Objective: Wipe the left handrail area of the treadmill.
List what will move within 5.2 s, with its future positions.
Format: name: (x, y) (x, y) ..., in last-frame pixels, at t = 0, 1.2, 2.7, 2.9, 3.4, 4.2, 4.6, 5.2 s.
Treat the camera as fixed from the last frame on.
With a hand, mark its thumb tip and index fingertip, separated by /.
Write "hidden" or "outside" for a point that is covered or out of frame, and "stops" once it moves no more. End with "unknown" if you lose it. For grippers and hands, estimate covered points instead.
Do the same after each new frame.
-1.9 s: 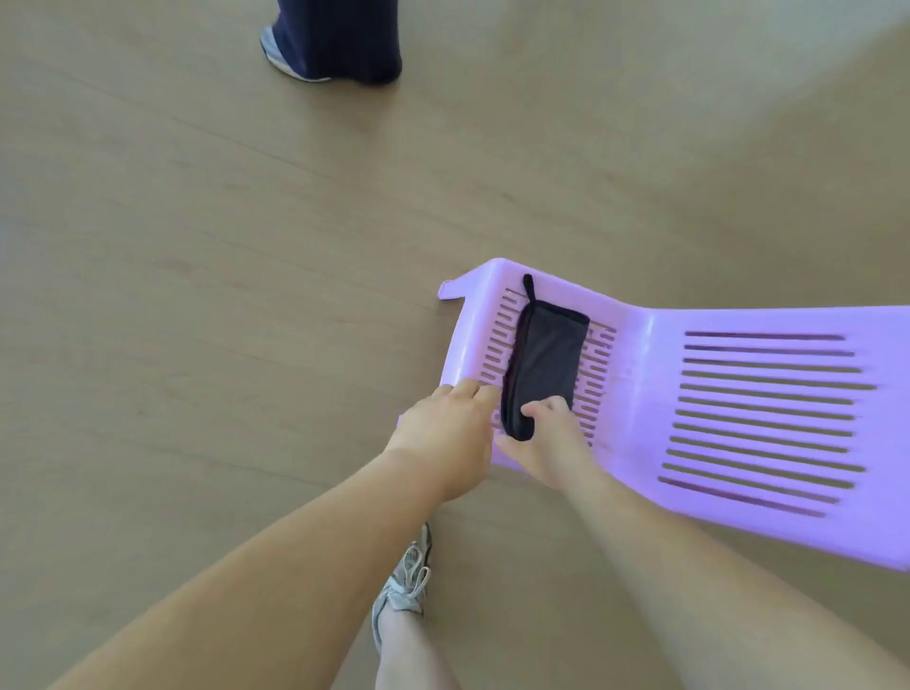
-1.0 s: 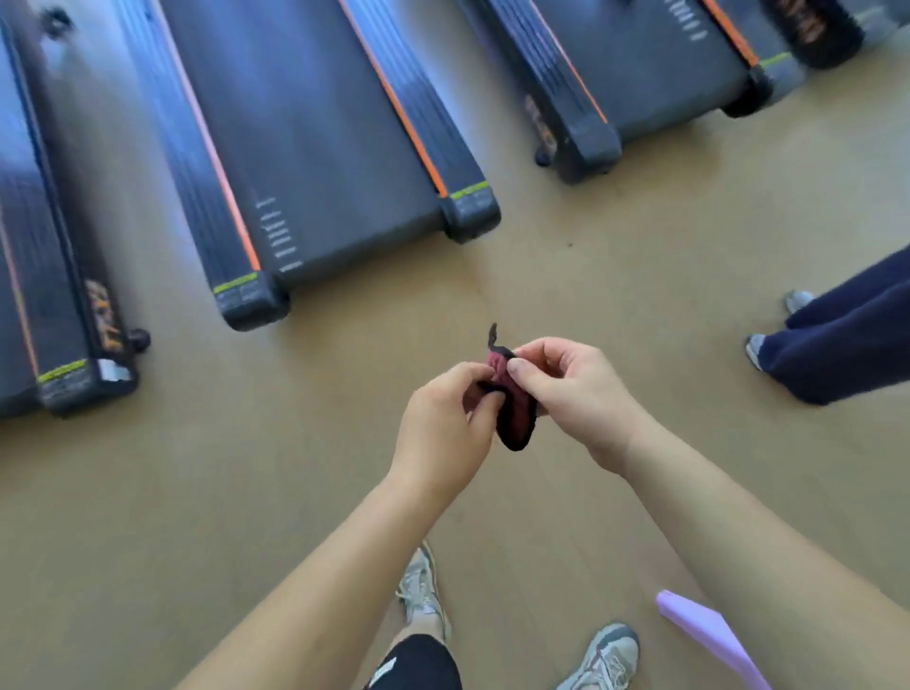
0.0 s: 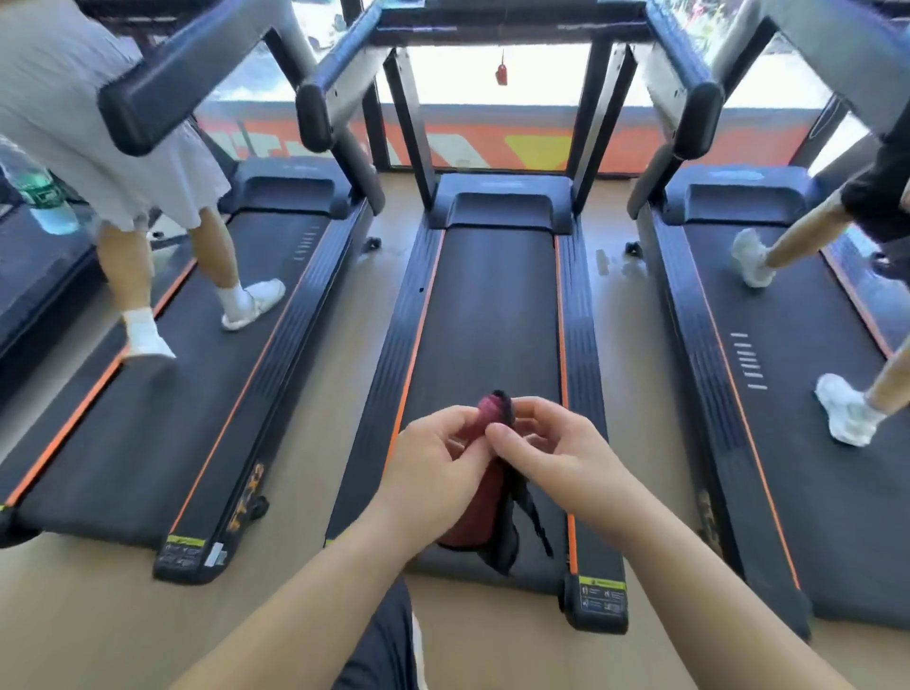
maroon and dark gray towel: (491, 491) outside outside outside outside stops
left hand: (503, 420)/(514, 424) outside outside outside outside outside stops
right hand: (495, 430)/(487, 418) outside outside stops

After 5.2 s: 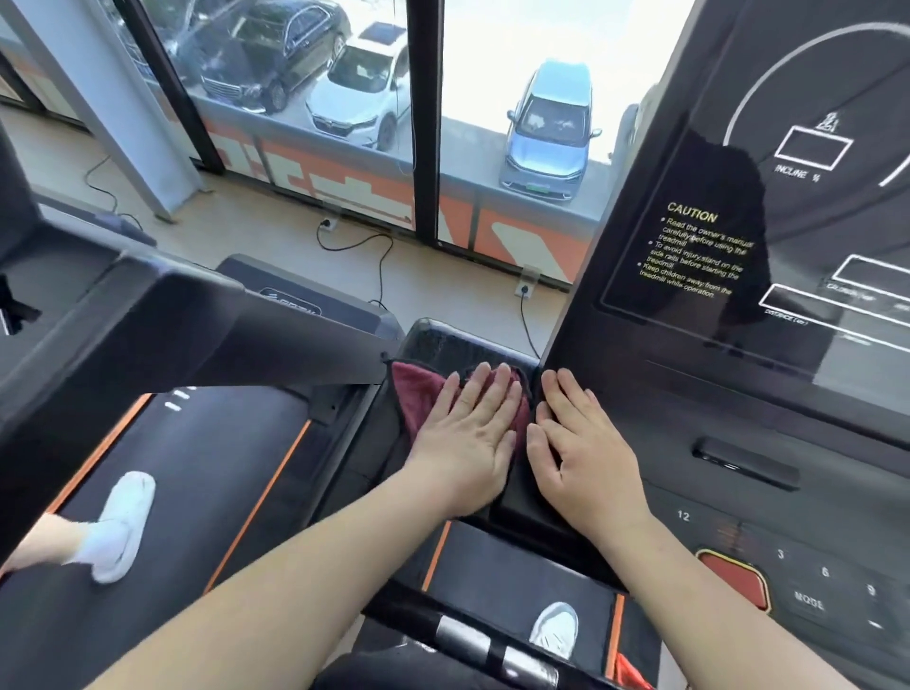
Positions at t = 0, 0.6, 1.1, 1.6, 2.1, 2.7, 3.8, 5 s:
maroon and dark gray towel: (452, 401) (438, 447) (444, 444) (441, 362) (474, 382) (447, 351) (499, 373) (467, 414)
left hand: (507, 424)/(510, 373) (487, 493)/(486, 438) (476, 473)/(479, 455) (484, 381)/(471, 333) (515, 436)/(522, 389) (502, 358)/(498, 320) (541, 398)/(526, 349) (490, 462)/(477, 435)
right hand: (538, 427)/(539, 409) (538, 430)/(543, 412) (535, 428)/(543, 413) (533, 441)/(539, 412) (533, 437)/(536, 415) (535, 437)/(536, 413) (604, 423)/(593, 393) (527, 458)/(526, 434)

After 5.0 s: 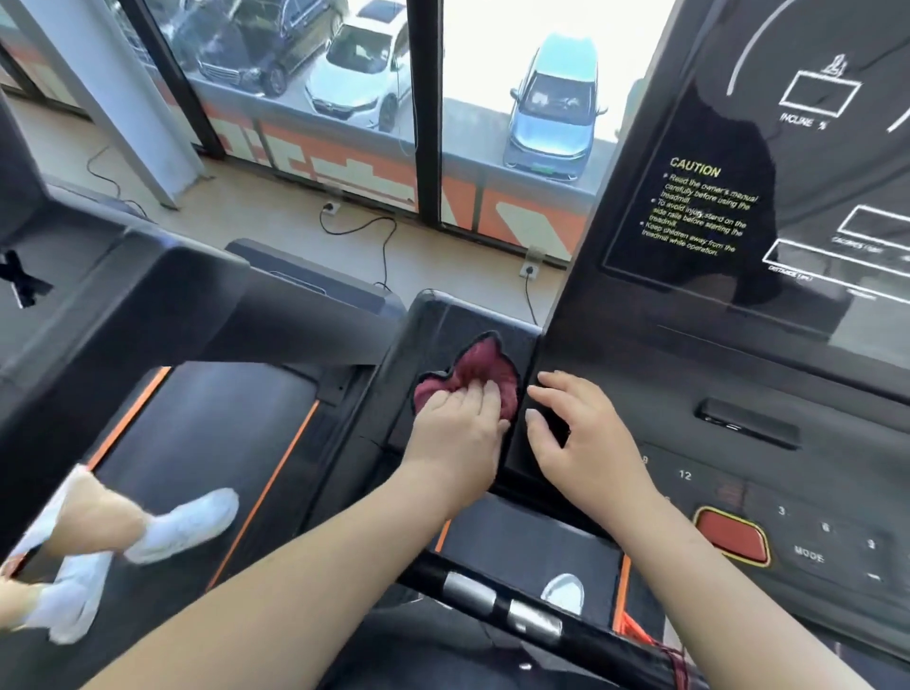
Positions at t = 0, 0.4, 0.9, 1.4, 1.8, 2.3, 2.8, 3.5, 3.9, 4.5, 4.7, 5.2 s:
maroon and dark gray towel: (472, 381) (460, 388) (426, 351) (434, 348) (435, 344) (432, 332) (432, 345) (464, 380) (440, 411) (420, 363) (398, 409) (364, 458)
left hand: (495, 426)/(481, 402) (435, 345)/(450, 385) (478, 360)/(465, 307) (483, 381)/(459, 327) (466, 343)/(431, 299) (461, 345)/(423, 297) (463, 374)/(447, 324) (505, 428)/(512, 379) (486, 443)/(476, 393) (446, 355)/(421, 314) (421, 421)/(395, 369) (383, 484)/(346, 426)
right hand: (531, 420)/(529, 397) (543, 431)/(540, 403) (537, 420)/(533, 386) (504, 404)/(499, 370) (493, 419)/(493, 383) (468, 458)/(488, 373) (540, 407)/(538, 376) (557, 423)/(550, 395) (527, 426)/(516, 397) (496, 467)/(506, 413) (462, 479)/(470, 424) (410, 547)/(407, 500)

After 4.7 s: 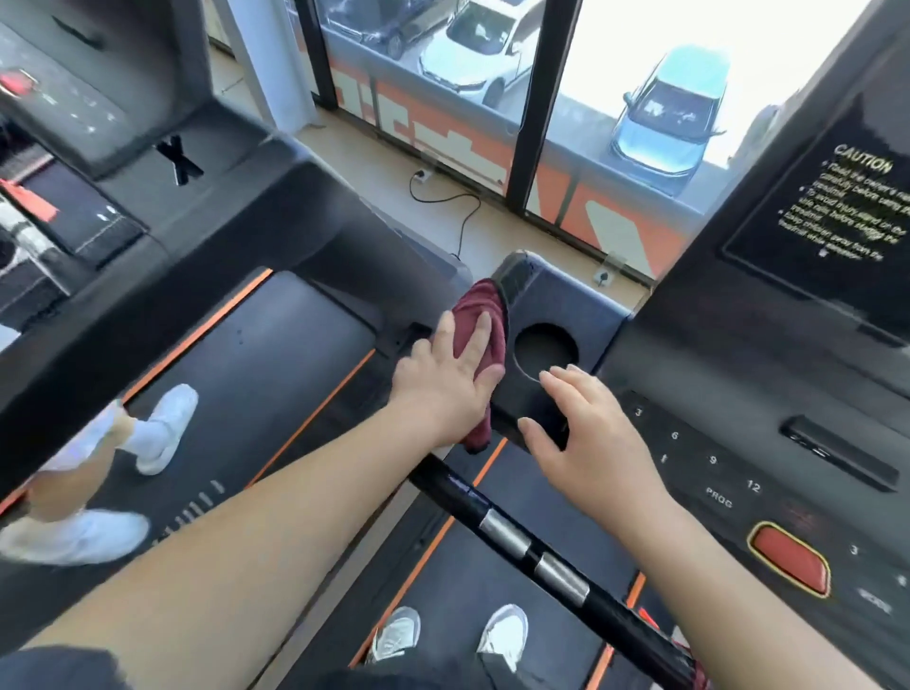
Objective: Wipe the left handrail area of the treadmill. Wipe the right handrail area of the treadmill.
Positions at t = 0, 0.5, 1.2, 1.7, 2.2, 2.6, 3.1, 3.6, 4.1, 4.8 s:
maroon and dark gray towel: (476, 349) (436, 385) (367, 471) (334, 507) (298, 559) (309, 546) (202, 676) outside outside outside
left hand: (496, 365)/(482, 312) (448, 412)/(426, 352) (347, 524)/(380, 483) (174, 569)/(208, 533) outside/(124, 669) outside outside outside outside outside
right hand: (528, 423)/(545, 376) (466, 471)/(472, 428) (349, 508)/(329, 468) (297, 562)/(309, 507) (254, 609)/(263, 565) (242, 572)/(280, 553) outside/(179, 662) outside outside outside

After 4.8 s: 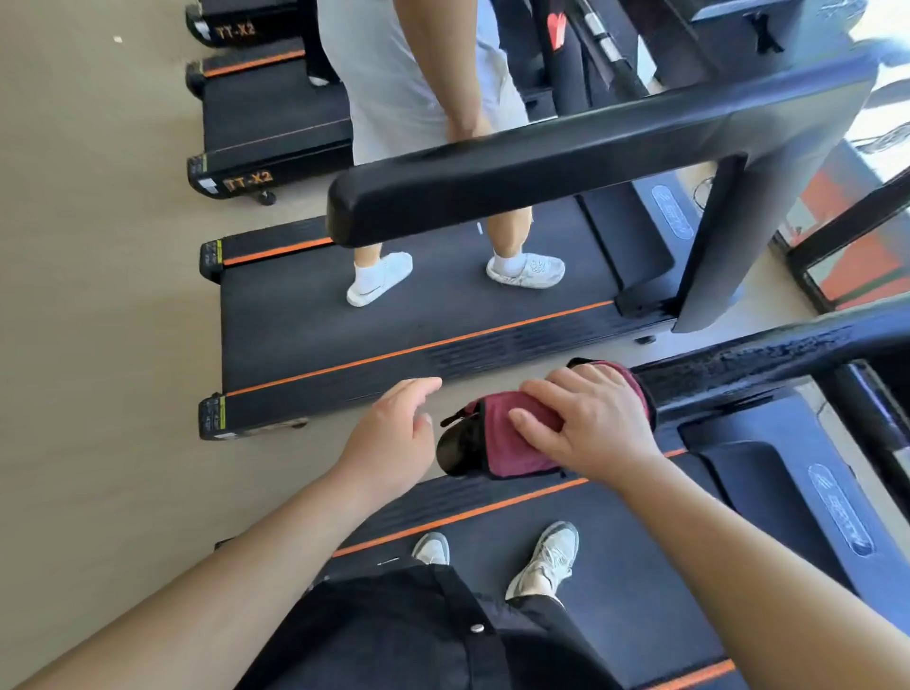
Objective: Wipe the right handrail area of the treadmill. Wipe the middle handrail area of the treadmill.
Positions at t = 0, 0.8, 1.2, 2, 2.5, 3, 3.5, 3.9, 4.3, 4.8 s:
maroon and dark gray towel: (555, 418) (574, 417) (538, 409) (594, 412) (590, 403) (644, 393) (781, 356) (827, 339) (884, 319) outside
left hand: (418, 413)/(437, 377) (607, 394)/(561, 358) (561, 448)/(568, 384) (613, 390)/(595, 365) (604, 380)/(582, 358) (666, 419)/(687, 347) (816, 364)/(817, 313) (880, 339)/(873, 297) (907, 352)/outside outside
right hand: (518, 404)/(535, 395) (647, 389)/(641, 353) (640, 442)/(645, 368) (643, 415)/(636, 368) (643, 416)/(641, 368) (701, 397)/(683, 341) (872, 381)/(860, 363) outside outside outside

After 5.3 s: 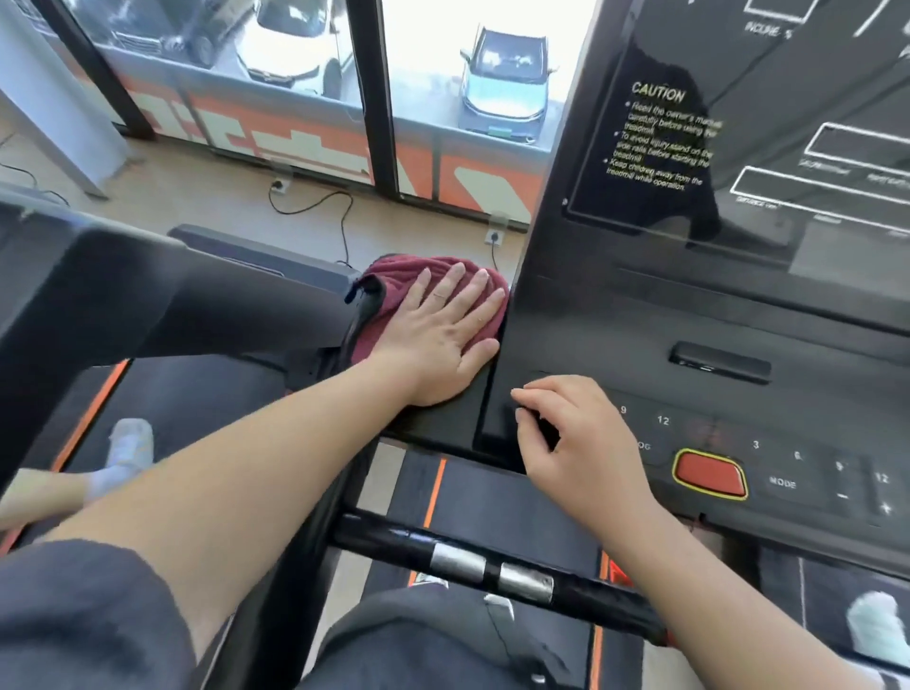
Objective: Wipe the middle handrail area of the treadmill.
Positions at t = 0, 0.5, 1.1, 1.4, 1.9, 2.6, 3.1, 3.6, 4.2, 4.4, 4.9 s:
maroon and dark gray towel: (427, 306) (418, 353) (285, 487) (357, 505) (373, 524) (476, 559) (491, 552) (481, 544) (464, 558) (556, 589) (549, 587)
left hand: (490, 338)/(491, 287) (463, 401)/(467, 356) (392, 471)/(380, 467) (432, 521)/(427, 503) (432, 524)/(420, 523) (538, 577)/(521, 560) (514, 585)/(517, 544) (487, 558)/(472, 538) (524, 580)/(511, 581) (601, 620)/(592, 573) (549, 589)/(534, 561)
right hand: (529, 413)/(520, 399) (526, 441)/(515, 402) (498, 567)/(507, 520) (534, 597)/(552, 536) (546, 611)/(562, 574) (551, 614)/(567, 576) (551, 612)/(571, 579) (612, 639)/(617, 569) (626, 634)/(624, 606) (627, 628)/(622, 589) (623, 629)/(626, 593)

